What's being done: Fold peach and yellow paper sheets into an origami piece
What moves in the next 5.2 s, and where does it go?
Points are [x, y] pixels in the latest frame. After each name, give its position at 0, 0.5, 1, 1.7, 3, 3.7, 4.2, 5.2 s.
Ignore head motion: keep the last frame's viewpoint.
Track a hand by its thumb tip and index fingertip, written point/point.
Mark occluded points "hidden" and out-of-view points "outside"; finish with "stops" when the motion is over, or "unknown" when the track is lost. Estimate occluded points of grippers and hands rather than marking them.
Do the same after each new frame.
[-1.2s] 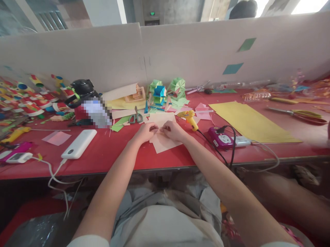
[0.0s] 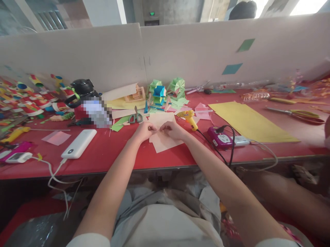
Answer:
small folded peach paper piece: [158, 130] [159, 129] [157, 124] [162, 120] [161, 131] [160, 129] [161, 129] [158, 126]
left hand: [157, 132]/[157, 131] [160, 133]/[157, 132] [156, 124]/[157, 127] [159, 127]/[159, 128] [159, 129]/[158, 129] [157, 128]/[156, 130] [159, 125]/[156, 129] [156, 123]/[153, 127]
right hand: [167, 131]/[161, 131] [161, 131]/[161, 132] [160, 123]/[168, 128] [166, 122]/[170, 125] [160, 126]/[160, 130] [160, 125]/[159, 128] [160, 123]/[160, 125] [160, 124]/[159, 128]

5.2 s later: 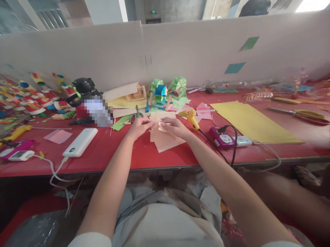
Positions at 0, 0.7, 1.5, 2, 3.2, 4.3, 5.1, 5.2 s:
left hand: [157, 123]/[155, 126] [161, 123]/[159, 121] [161, 124]/[159, 119] [163, 127]/[159, 117] [160, 121]/[159, 120] [157, 120]/[157, 120] [156, 120]/[155, 114] [157, 120]/[154, 114]
right hand: [161, 123]/[160, 128] [162, 120]/[162, 124] [161, 122]/[164, 124] [162, 120]/[166, 124] [160, 123]/[164, 125] [162, 122]/[164, 123] stops

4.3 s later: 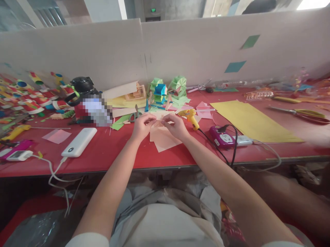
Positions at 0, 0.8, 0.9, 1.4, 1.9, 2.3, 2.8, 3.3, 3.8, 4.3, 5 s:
left hand: [156, 120]/[157, 120] [156, 120]/[155, 114] [156, 120]/[154, 114] [156, 120]/[155, 118] [157, 122]/[157, 117] [157, 120]/[155, 122] [156, 118]/[152, 113] [159, 122]/[158, 117] [159, 122]/[162, 120] stops

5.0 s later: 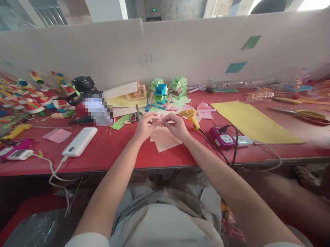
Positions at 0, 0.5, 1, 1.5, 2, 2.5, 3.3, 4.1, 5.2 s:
small folded peach paper piece: [160, 123] [159, 123] [159, 121] [160, 127] [162, 128] [164, 131] [164, 129] [162, 125] [163, 126]
left hand: [160, 121]/[160, 120] [158, 120]/[158, 120] [156, 118]/[155, 121] [160, 123]/[158, 125] [161, 126]/[157, 124] [161, 131]/[158, 128] [160, 128]/[157, 125] [160, 125]/[157, 122] [161, 125]/[160, 126]

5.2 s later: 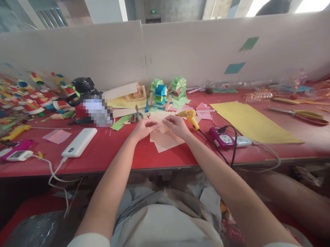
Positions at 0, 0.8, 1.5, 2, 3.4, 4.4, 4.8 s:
small folded peach paper piece: [162, 127] [159, 128] [159, 128] [157, 129] [119, 115] stops
peach paper sheet: [167, 140] [167, 140] [167, 140] [167, 140] [167, 140] [165, 134] [160, 128]
left hand: [160, 125]/[159, 126] [161, 124]/[156, 127] [162, 126]/[158, 124] [159, 125]/[156, 126] [151, 125]/[147, 118] [155, 130]/[152, 127] [153, 120]/[147, 112]
right hand: [163, 120]/[165, 124] [161, 123]/[161, 125] [160, 124]/[161, 127] [160, 127]/[163, 125] [167, 127]/[166, 124] [162, 129]/[162, 122] [162, 121]/[164, 111]

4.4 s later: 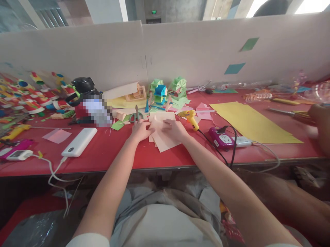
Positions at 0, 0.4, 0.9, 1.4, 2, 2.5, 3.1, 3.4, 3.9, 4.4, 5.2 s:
peach paper sheet: [164, 134] [160, 128] [162, 130] [161, 128] [156, 126] [159, 118] [162, 125] stops
left hand: [155, 130]/[152, 127] [153, 120]/[147, 112] [150, 123]/[145, 115] [152, 121]/[151, 120] [147, 118]/[145, 115] [145, 113]/[145, 114] [155, 121]/[150, 113] [153, 117]/[150, 114] [152, 116]/[149, 114] [144, 113]/[140, 112] [145, 112]/[140, 112]
right hand: [162, 129]/[162, 122] [162, 122]/[164, 112] [166, 120]/[166, 118] [167, 120]/[163, 119] [157, 145]/[151, 121] [165, 119]/[162, 122] [169, 115]/[168, 115] [167, 118]/[168, 117] [166, 117]/[166, 117] [167, 116]/[166, 117] [167, 115]/[168, 119]

